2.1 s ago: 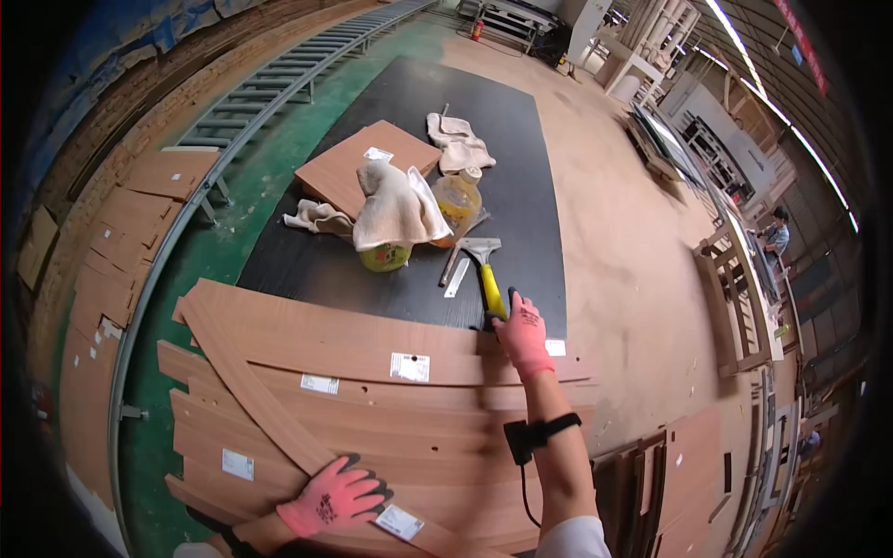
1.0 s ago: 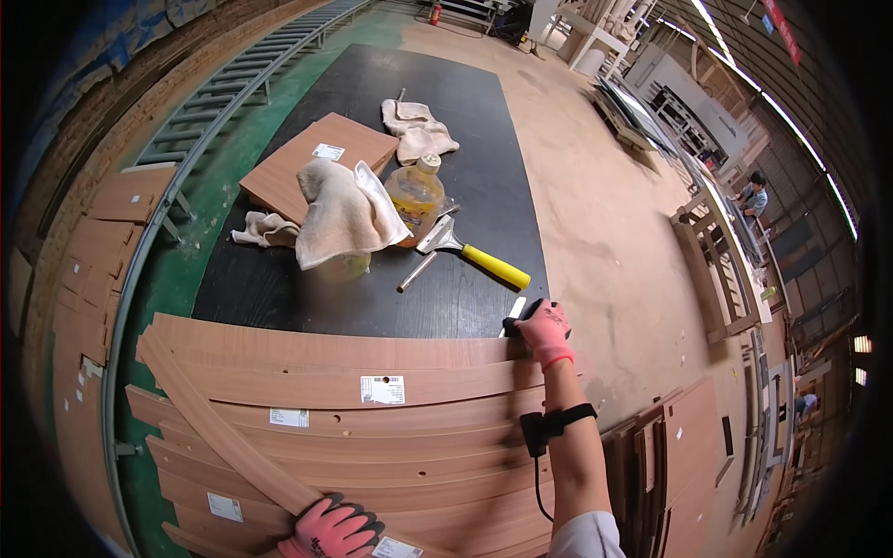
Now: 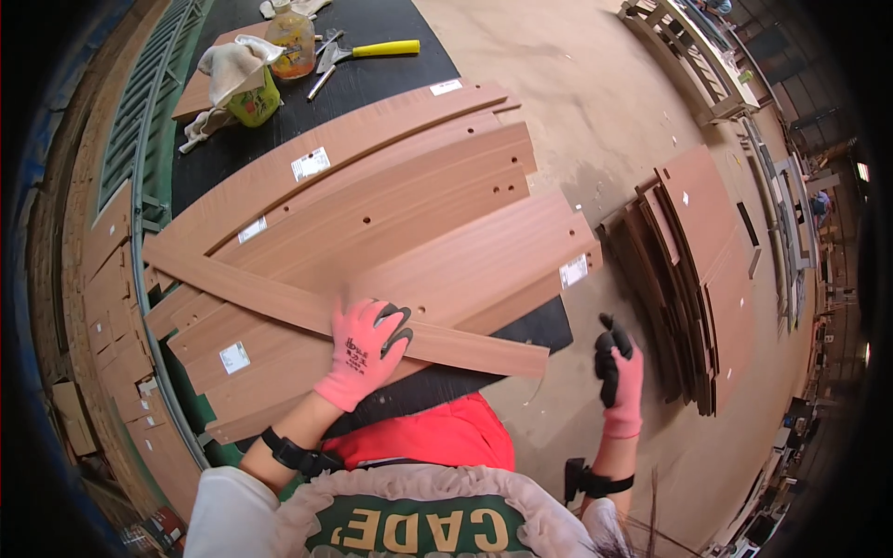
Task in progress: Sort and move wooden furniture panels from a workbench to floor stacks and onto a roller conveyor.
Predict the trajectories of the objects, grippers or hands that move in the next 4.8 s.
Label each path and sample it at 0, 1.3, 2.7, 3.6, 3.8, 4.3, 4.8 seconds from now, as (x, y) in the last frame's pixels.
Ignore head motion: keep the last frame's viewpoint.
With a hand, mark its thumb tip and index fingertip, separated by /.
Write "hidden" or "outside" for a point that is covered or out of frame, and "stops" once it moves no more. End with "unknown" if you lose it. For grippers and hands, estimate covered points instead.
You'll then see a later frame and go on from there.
long narrow wooden strip with label: (324, 315) (359, 396) (377, 407) stops
small flat metal blade: (607, 324) hidden (435, 454) stops
left hand: (404, 342)/(401, 317) (346, 357)/(339, 348) (329, 351)/(322, 338) (329, 355)/(320, 342) unknown
right hand: (611, 344)/(602, 323) (461, 423)/(455, 422) (458, 446)/(440, 448) (462, 446)/(441, 445) (466, 453)/(440, 446) (464, 451)/(444, 447) (459, 449)/(446, 448)

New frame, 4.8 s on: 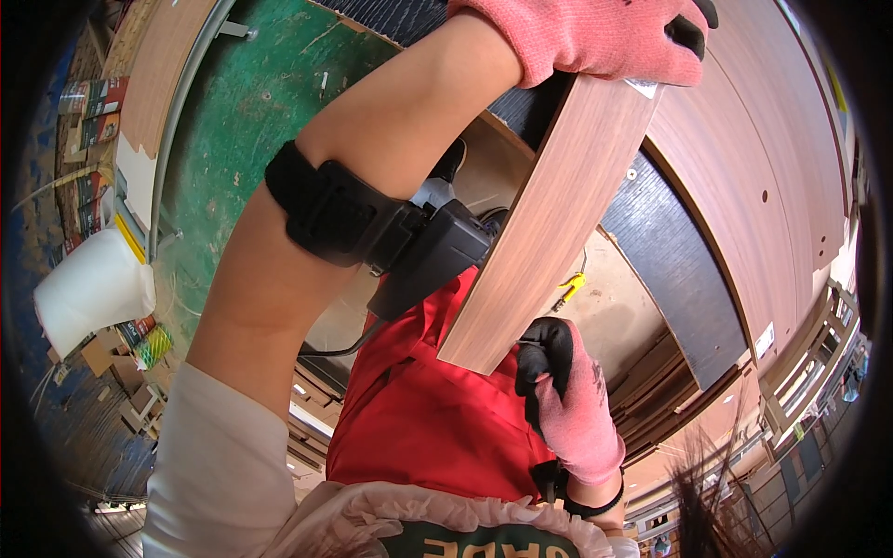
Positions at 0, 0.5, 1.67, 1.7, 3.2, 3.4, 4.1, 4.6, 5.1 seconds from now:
right hand: (542, 365)/(531, 344) (541, 359)/(523, 345) (540, 366)/(528, 336) (539, 365)/(528, 336) (530, 366)/(520, 345) (521, 365)/(519, 341) (519, 360)/(517, 334) (530, 365)/(520, 337) (531, 366)/(522, 336)

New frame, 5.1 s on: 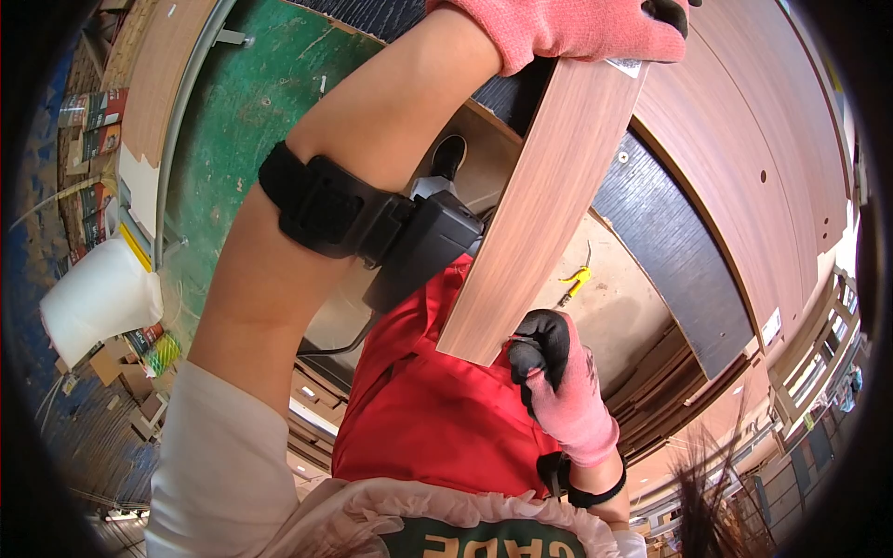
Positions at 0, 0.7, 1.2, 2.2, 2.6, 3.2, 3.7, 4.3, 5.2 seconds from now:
small flat metal blade: (519, 338) (518, 338) (515, 341) (514, 340) (510, 347) (504, 364) (504, 356) stops
right hand: (532, 358)/(521, 328) (533, 359)/(519, 333) (525, 358)/(514, 335) (528, 355)/(517, 335) (522, 358)/(516, 337) (508, 388)/(505, 356) (510, 378)/(508, 348) stops

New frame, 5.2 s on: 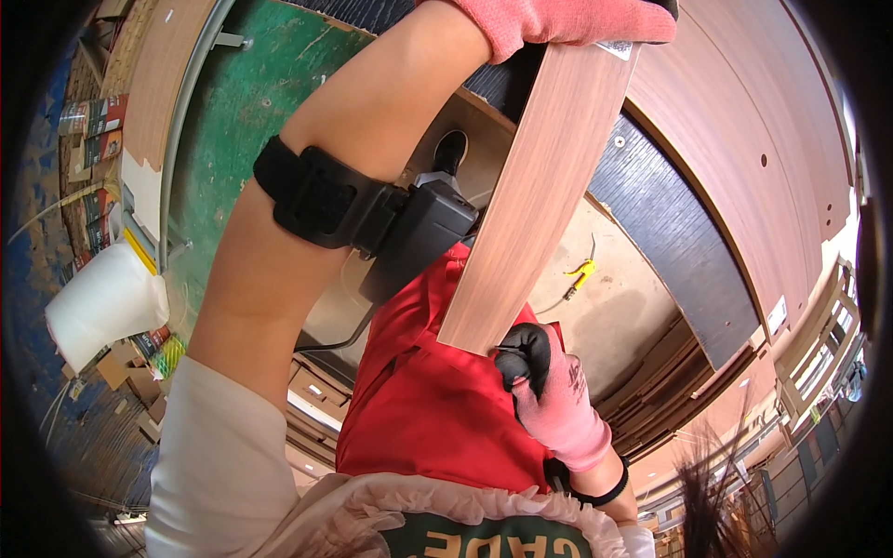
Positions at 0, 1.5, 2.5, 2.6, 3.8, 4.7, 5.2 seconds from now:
small flat metal blade: (505, 349) (506, 344) (504, 346) (505, 346) (505, 343) (504, 347) (493, 368)
right hand: (514, 371)/(511, 341) (515, 367)/(507, 341) (518, 365)/(507, 345) (519, 365)/(508, 345) (521, 360)/(508, 338) (509, 371)/(509, 347) (499, 387)/(500, 361)

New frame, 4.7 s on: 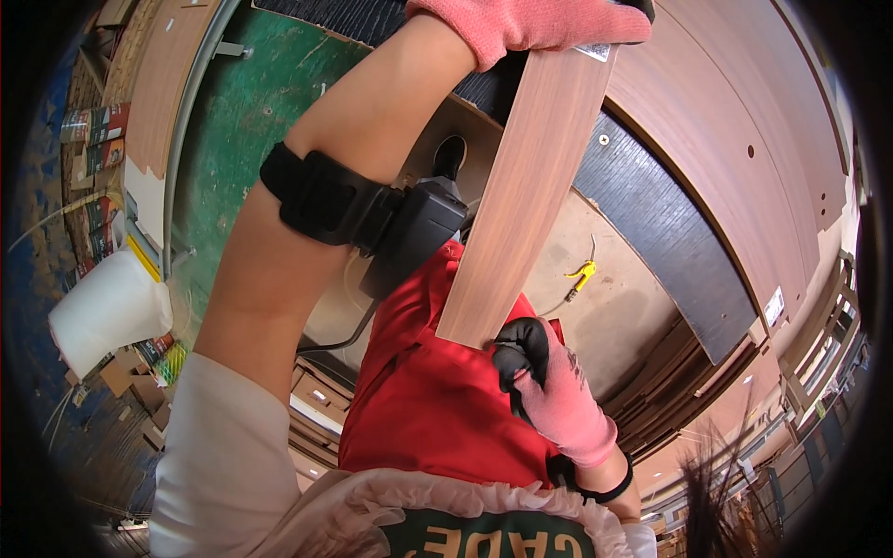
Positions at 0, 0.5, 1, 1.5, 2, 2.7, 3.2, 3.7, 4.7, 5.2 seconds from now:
long narrow wooden strip with label: (537, 162) (537, 160) (536, 155) (541, 152) (544, 152) (544, 150) (546, 143) (551, 133) (585, 6) (614, 20)
small flat metal blade: (501, 343) (491, 364) (497, 341) (521, 301) (519, 313) (520, 303) (522, 327) (529, 296) hidden hidden
left hand: (639, 26)/(638, 12) (636, 21)/(634, 11) (634, 24)/(631, 19) (633, 25)/(630, 18) (636, 26)/(634, 18) (637, 27)/(633, 19) (638, 27)/(639, 18) (635, 25)/(642, 11) (627, 45)/(643, 15) (630, 23)/outside
right hand: (507, 367)/(506, 343) (498, 383)/(498, 357) (504, 371)/(507, 338) (536, 326)/(533, 295) (535, 334)/(523, 317) (524, 336)/(523, 316) (533, 359)/(530, 339) (537, 322)/(537, 292) (514, 324)/(544, 252) (643, 375)/(658, 347)

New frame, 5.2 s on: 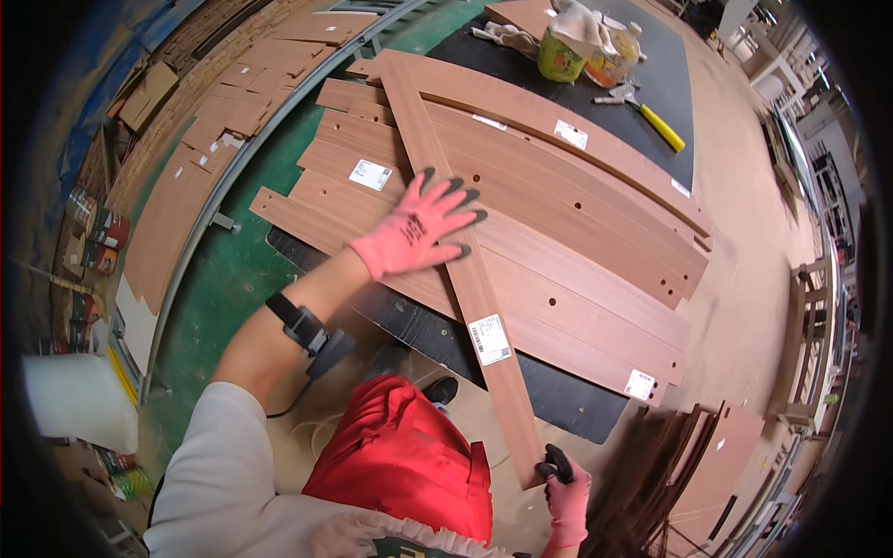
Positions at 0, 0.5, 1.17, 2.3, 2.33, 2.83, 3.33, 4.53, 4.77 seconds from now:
long narrow wooden strip with label: (458, 251) (452, 244) (447, 243) (424, 275) (425, 278) (447, 267) (421, 266) stops
left hand: (461, 255)/(477, 217) (435, 250)/(466, 199) (425, 261)/(463, 199) (394, 277)/(418, 220) (393, 280)/(415, 224) (386, 280)/(403, 246) (356, 269)/(357, 227) (452, 344)/(458, 314) (444, 353)/(456, 331)
right hand: (540, 468)/(549, 447) (550, 474)/(566, 457) (553, 479)/(565, 464) (601, 482)/(620, 467) (605, 481)/(623, 466) (573, 415)/(585, 396) (575, 353)/(583, 339) (598, 322)/(596, 304) (602, 315)/(598, 299)

